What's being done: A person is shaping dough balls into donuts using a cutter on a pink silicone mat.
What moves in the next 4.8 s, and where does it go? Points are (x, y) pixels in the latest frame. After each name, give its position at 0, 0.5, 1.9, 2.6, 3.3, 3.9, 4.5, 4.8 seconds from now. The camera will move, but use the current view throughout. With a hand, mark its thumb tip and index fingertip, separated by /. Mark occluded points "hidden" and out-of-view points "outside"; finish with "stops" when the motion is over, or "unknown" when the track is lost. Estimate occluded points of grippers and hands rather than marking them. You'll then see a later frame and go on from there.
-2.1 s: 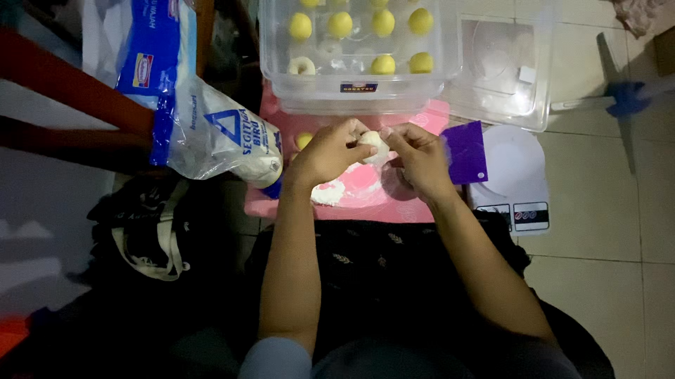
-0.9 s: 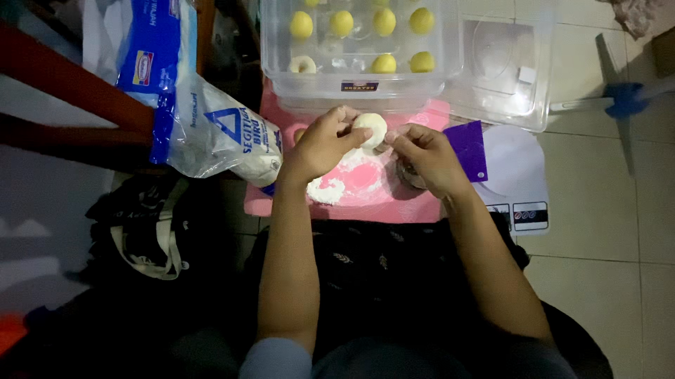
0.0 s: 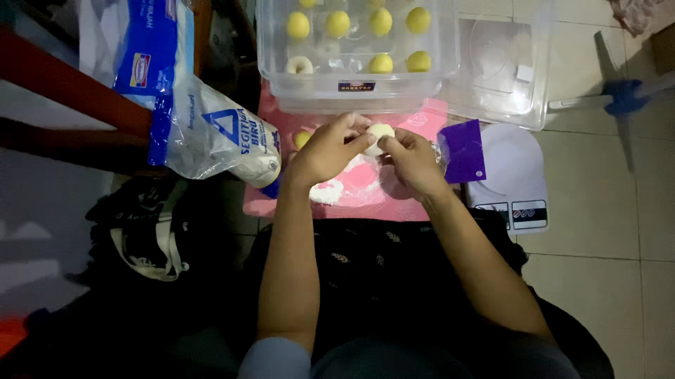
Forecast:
pale dough piece (donut): (379, 138) (387, 127) (375, 137) (374, 147) (374, 149) (389, 139) (381, 137) (377, 137)
left hand: (374, 136)/(373, 126) (380, 130)/(370, 128) (371, 108)/(371, 127) (359, 107)/(364, 128) (363, 111)/(370, 124) (350, 98)/(367, 111) (374, 111)/(378, 134) (385, 119)/(378, 137)
right hand: (375, 139)/(375, 142) (387, 132)/(383, 137) (419, 106)/(367, 133) (412, 107)/(356, 147) (437, 115)/(368, 142) (393, 132)/(385, 134) (392, 138)/(395, 130) (390, 135)/(398, 128)

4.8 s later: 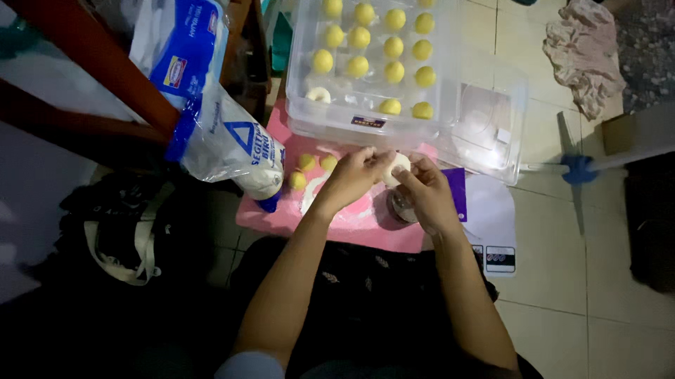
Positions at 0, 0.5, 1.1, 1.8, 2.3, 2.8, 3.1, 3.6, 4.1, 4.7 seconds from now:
pale dough piece (donut): (397, 168) (407, 164) (387, 80) (356, 102) stops
yellow dough ball: (390, 107) (390, 107) (390, 107) (390, 107) (360, 155) (330, 202) (323, 207) (337, 189) (335, 208) (353, 207)
left hand: (395, 155)/(383, 170) (403, 176)/(394, 168) (271, 89)/(296, 93) (259, 85)/(287, 89) (256, 86)/(277, 87) (265, 93)/(289, 89) (270, 91)/(291, 87) (276, 94)/(295, 89) (284, 95)/(307, 91) (295, 93)/(313, 92)
right hand: (395, 169)/(403, 165) (408, 159)/(409, 162) (384, 83)/(387, 65) (345, 113)/(356, 104) (386, 109)/(384, 101) (323, 203)/(322, 205) (323, 207)/(323, 205) (341, 197)/(339, 198) (342, 211)/(351, 208) (381, 193)/(380, 190)

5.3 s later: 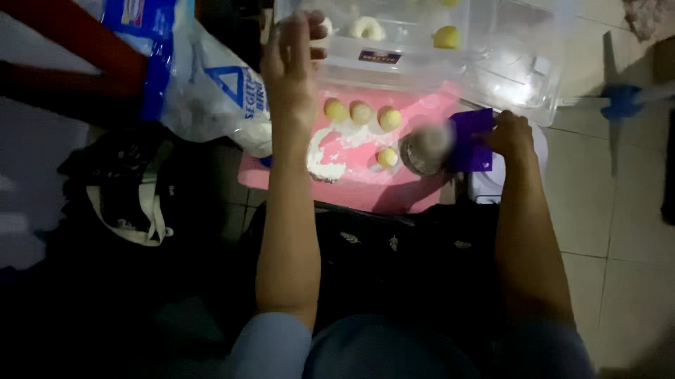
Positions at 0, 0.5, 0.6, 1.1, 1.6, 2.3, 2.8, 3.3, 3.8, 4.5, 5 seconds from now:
purple dough scraper: (471, 140) (405, 118) (347, 143) (318, 156) (325, 160) (341, 167) (329, 156) (329, 155) (406, 136) (474, 139) (478, 139)
left hand: (296, 29)/(317, 20) (285, 20)/(309, 22) (289, 24)/(303, 13) (286, 30)/(287, 12) (295, 27)/(310, 23) (293, 32)/(308, 26) (294, 32)/(309, 29) (299, 34)/(313, 27) (294, 23)/(312, 30) (316, 26)/(334, 26) (316, 32)/(335, 29)
right hand: (470, 138)/(497, 124) (415, 131)/(414, 121) (355, 146)/(357, 150) (329, 157)/(334, 155) (330, 157)/(330, 155) (351, 156)/(343, 156) (343, 146)/(338, 143) (349, 147)/(339, 145) (418, 151)/(402, 123) (480, 127)/(495, 107) (380, 147)/(395, 142)

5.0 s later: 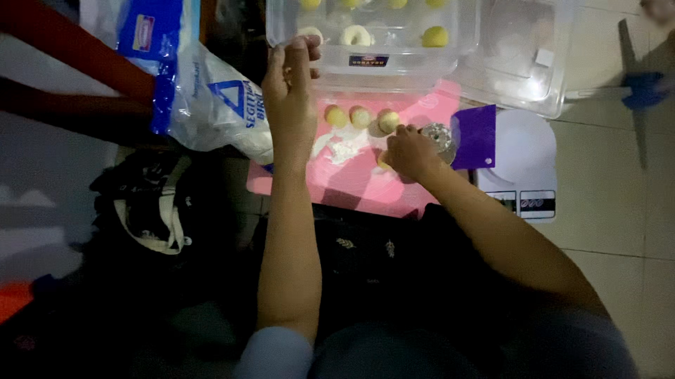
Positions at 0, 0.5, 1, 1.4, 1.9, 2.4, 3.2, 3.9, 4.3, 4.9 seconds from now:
yellow dough ball: (385, 160) (348, 129) (355, 150) (353, 147) (350, 143) (346, 147) (347, 151) (348, 155) (348, 161) (359, 157)
left hand: (297, 46)/(317, 43) (327, 52)/(345, 47) (328, 51)/(341, 49) (326, 47)/(340, 45) (333, 51)/(343, 56) (335, 51)/(342, 53) (337, 55)/(346, 53) (325, 48)/(334, 44) (330, 46)/(341, 46) (337, 48)/(349, 47)
right hand: (382, 152)/(397, 146) (364, 136)/(350, 106) (363, 156)/(361, 159) (359, 141)/(359, 142) (353, 151)/(354, 155) (347, 147)/(346, 144) (341, 146)/(342, 144) (357, 141)/(365, 154) (345, 160)/(342, 149) (367, 159)/(365, 154)

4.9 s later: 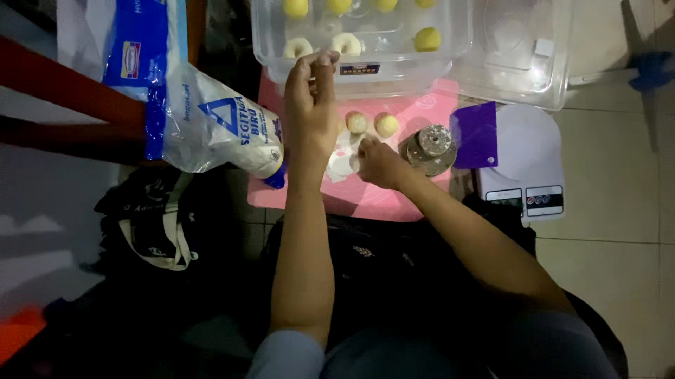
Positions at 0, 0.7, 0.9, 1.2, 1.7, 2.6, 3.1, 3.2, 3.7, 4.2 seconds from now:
yellow dough ball: (358, 162) (374, 165) stops
round metal dough press: (433, 142) (433, 142) (433, 142) (434, 141) (400, 147) (380, 161) (386, 152) (380, 156) (382, 163) (375, 159)
right hand: (366, 164)/(364, 159) (395, 171)/(379, 154) (379, 164)/(379, 156) (436, 135)/(430, 115) (397, 160)/(399, 146) (381, 171)/(377, 150) (385, 165)/(387, 142) (376, 164)/(377, 141) (381, 173)/(382, 151) (367, 177)/(378, 159)

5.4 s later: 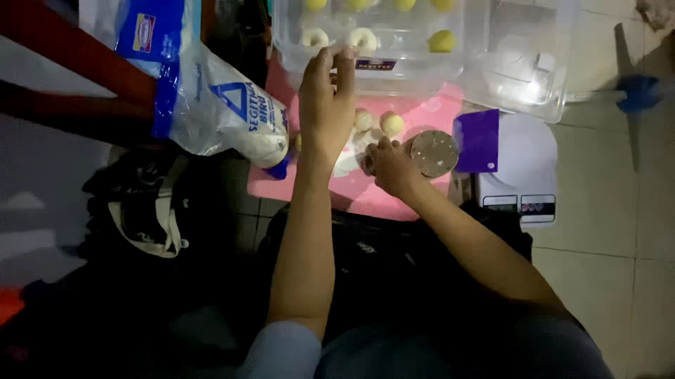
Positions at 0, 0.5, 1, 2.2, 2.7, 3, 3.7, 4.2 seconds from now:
yellow dough ball: (380, 164) (380, 164) (380, 164) (380, 164) (380, 164) (380, 164) (378, 168) (394, 142)
round metal dough press: (379, 159) (388, 156) (416, 134) (402, 129) (384, 161) (441, 145) (444, 152) hidden
left hand: (345, 54)/(354, 55) (347, 57)/(343, 51) (346, 59)/(349, 61) (350, 60)/(348, 57) (355, 63)/(361, 65) (351, 63)/(355, 68) (360, 69)/(355, 79) (403, 144)/(390, 131)
right hand: (379, 175)/(374, 153) (389, 168)/(380, 143) (412, 139)/(414, 150) (404, 144)/(396, 108) (385, 173)/(376, 150) (443, 154)/(445, 136) (377, 160)/(383, 160) (392, 157)/(391, 136)

